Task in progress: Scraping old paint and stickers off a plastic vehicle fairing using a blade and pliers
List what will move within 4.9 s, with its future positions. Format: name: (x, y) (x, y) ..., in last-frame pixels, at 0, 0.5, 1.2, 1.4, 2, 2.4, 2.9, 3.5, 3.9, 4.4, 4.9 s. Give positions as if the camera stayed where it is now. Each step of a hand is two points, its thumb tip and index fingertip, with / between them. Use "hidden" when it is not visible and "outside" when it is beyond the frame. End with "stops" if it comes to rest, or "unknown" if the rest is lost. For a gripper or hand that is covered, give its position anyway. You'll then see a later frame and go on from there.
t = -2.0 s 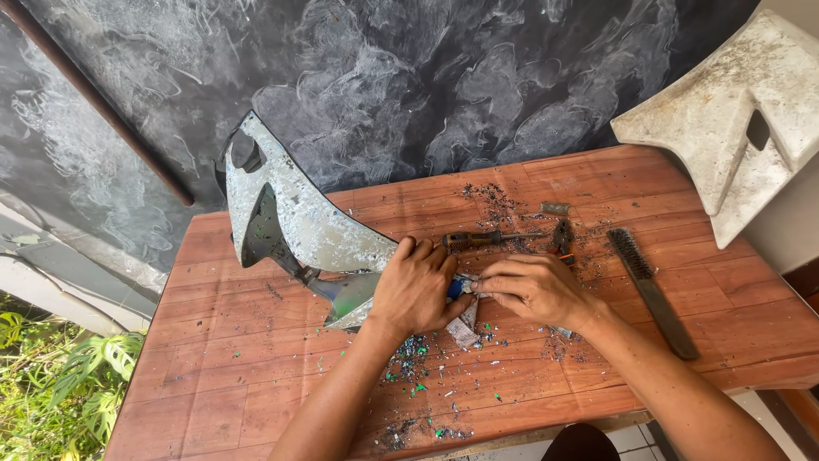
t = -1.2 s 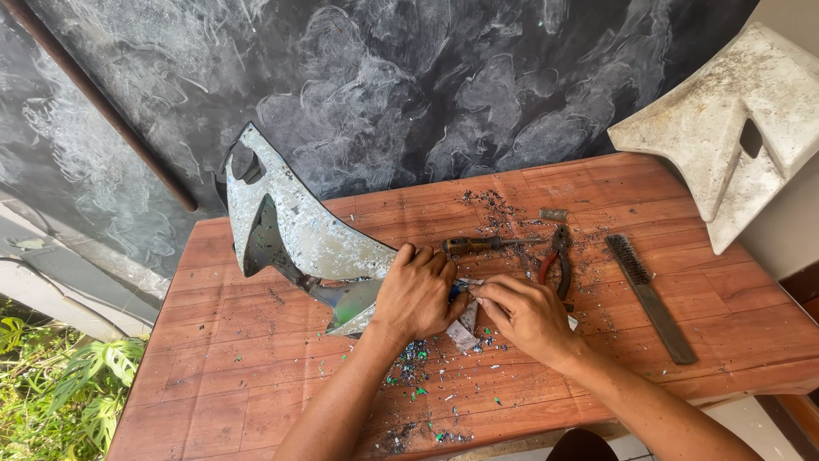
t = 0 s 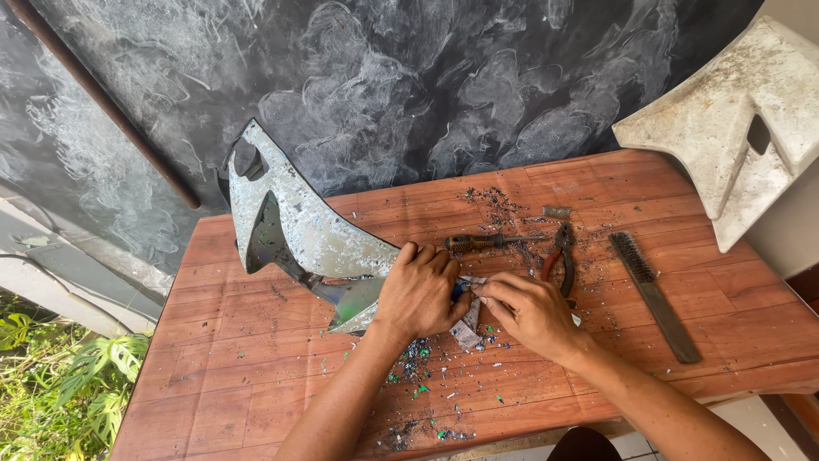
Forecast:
orange utility knife: (525, 303) (479, 290) (478, 289) (478, 290) (529, 303) (527, 302) (485, 290) (526, 301) (524, 299) (526, 303) (507, 281)
right hand: (487, 298)/(478, 296) (492, 295)/(486, 296) (489, 297)/(483, 298) (492, 297)/(486, 298) (488, 295)/(480, 295) (489, 294)/(480, 291) (491, 289)/(485, 288) (490, 290)/(483, 289) (489, 290)/(483, 289) (489, 293)/(482, 291) (477, 278)/(471, 275)

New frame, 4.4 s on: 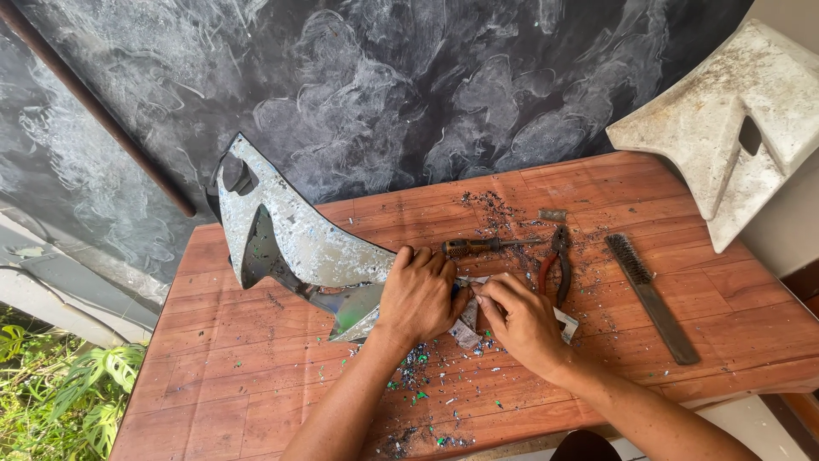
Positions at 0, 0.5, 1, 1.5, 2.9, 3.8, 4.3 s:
grey fairing with blue and green sticker: (319, 252) (324, 244) (352, 216) (389, 211) stops
orange utility knife: (522, 307) (503, 285) (503, 304) (498, 302) (500, 309) stops
left hand: (469, 291)/(448, 278) (471, 317)/(450, 272) (457, 325)/(427, 261) (438, 342)/(419, 258) (452, 329)/(441, 270) (442, 319)/(441, 290) (442, 325)/(445, 286)
right hand: (485, 298)/(478, 295) (473, 283)/(468, 279) (474, 290)/(463, 291) (468, 308)/(460, 302) (467, 313)/(454, 314) stops

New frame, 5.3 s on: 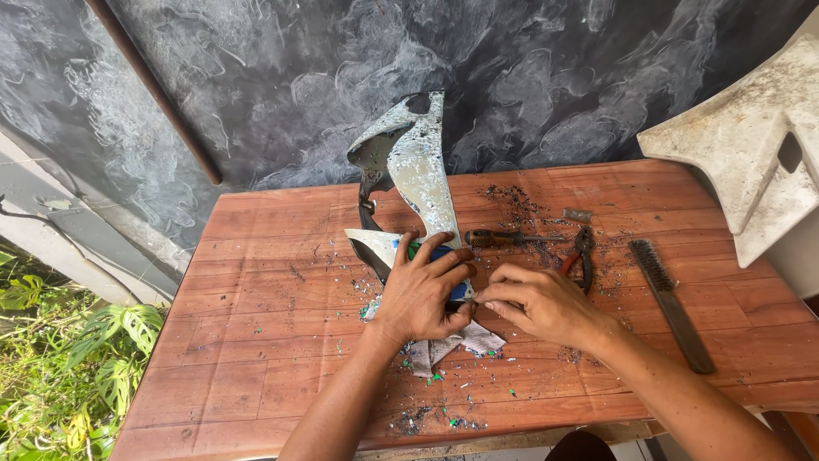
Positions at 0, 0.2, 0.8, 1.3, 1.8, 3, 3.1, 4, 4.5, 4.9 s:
left hand: (470, 306)/(469, 278) (468, 304)/(467, 278) (467, 306)/(468, 277) (466, 301)/(466, 279) (466, 304)/(467, 277) (466, 300)/(465, 280) (466, 307)/(470, 277) (469, 304)/(467, 259) (469, 308)/(467, 247) (466, 308)/(468, 255)

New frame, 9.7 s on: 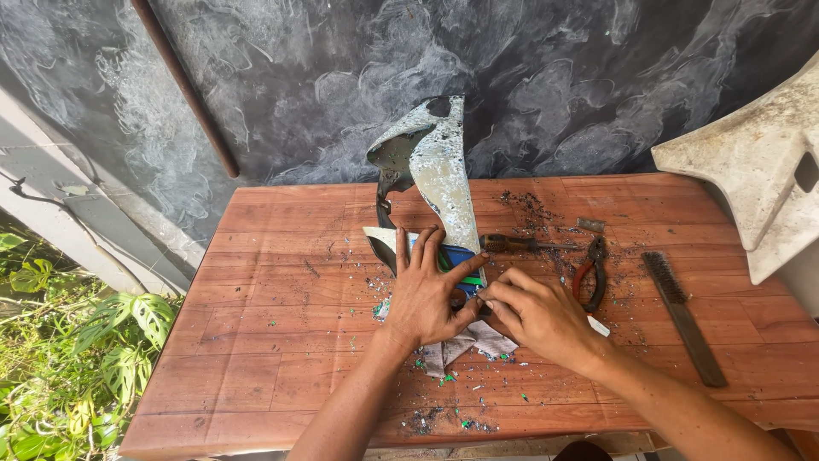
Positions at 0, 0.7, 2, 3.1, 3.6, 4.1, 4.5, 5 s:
grey fairing with blue and green sticker: (444, 196) (445, 194) (445, 196) (465, 196) (485, 199) stops
orange utility knife: (545, 310) (537, 296) (538, 295) (546, 308) (565, 307) (571, 305) (570, 297) (572, 293)
left hand: (480, 300)/(485, 255) (479, 308)/(484, 254) (477, 308)/(484, 254) (488, 322)/(481, 252) (504, 320)/(502, 253) stops
right hand: (494, 302)/(488, 304) (497, 298)/(493, 305) (495, 299)/(490, 306) (512, 302)/(503, 298) (523, 309)/(514, 300) (527, 309)/(519, 302) (527, 303)/(521, 300) (524, 303)/(520, 298)

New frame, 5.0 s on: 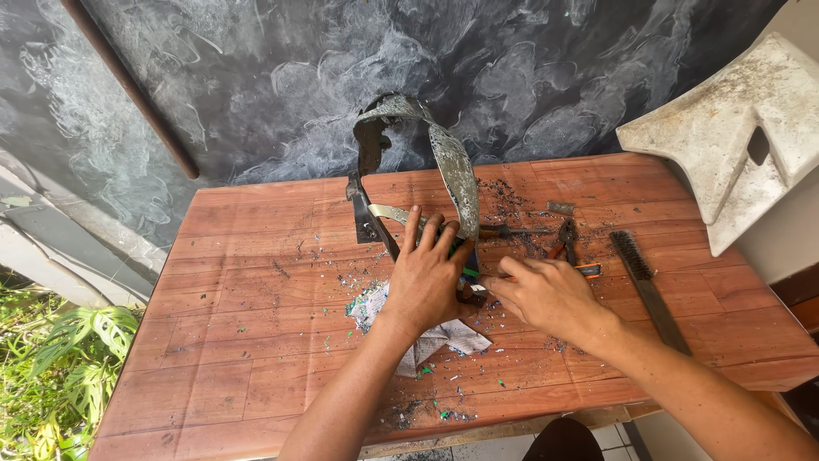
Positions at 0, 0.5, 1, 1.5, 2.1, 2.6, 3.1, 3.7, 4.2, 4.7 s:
grey fairing with blue and green sticker: (454, 187) (452, 187) (456, 187) (453, 187) (451, 187) (437, 190) (429, 191) (419, 193) stops
orange utility knife: (543, 278) (540, 275) (543, 276) (550, 258) (551, 258) (511, 296) (526, 296) stops
left hand: (474, 309)/(470, 243) (473, 311)/(470, 245) (476, 310)/(471, 243) (473, 311)/(470, 245) (471, 311)/(468, 245) (464, 318)/(458, 248) (469, 301)/(454, 249) (470, 294)/(448, 244) (458, 288)/(457, 240) (469, 301)/(459, 250)
right hand: (496, 291)/(492, 286) (490, 292)/(489, 288) (493, 290)/(493, 287) (486, 282)/(480, 277) (481, 285)/(479, 278) (486, 292)/(474, 284) (477, 291)/(475, 292) (480, 284)/(470, 280) (486, 290)/(476, 288) (483, 293)/(476, 295)

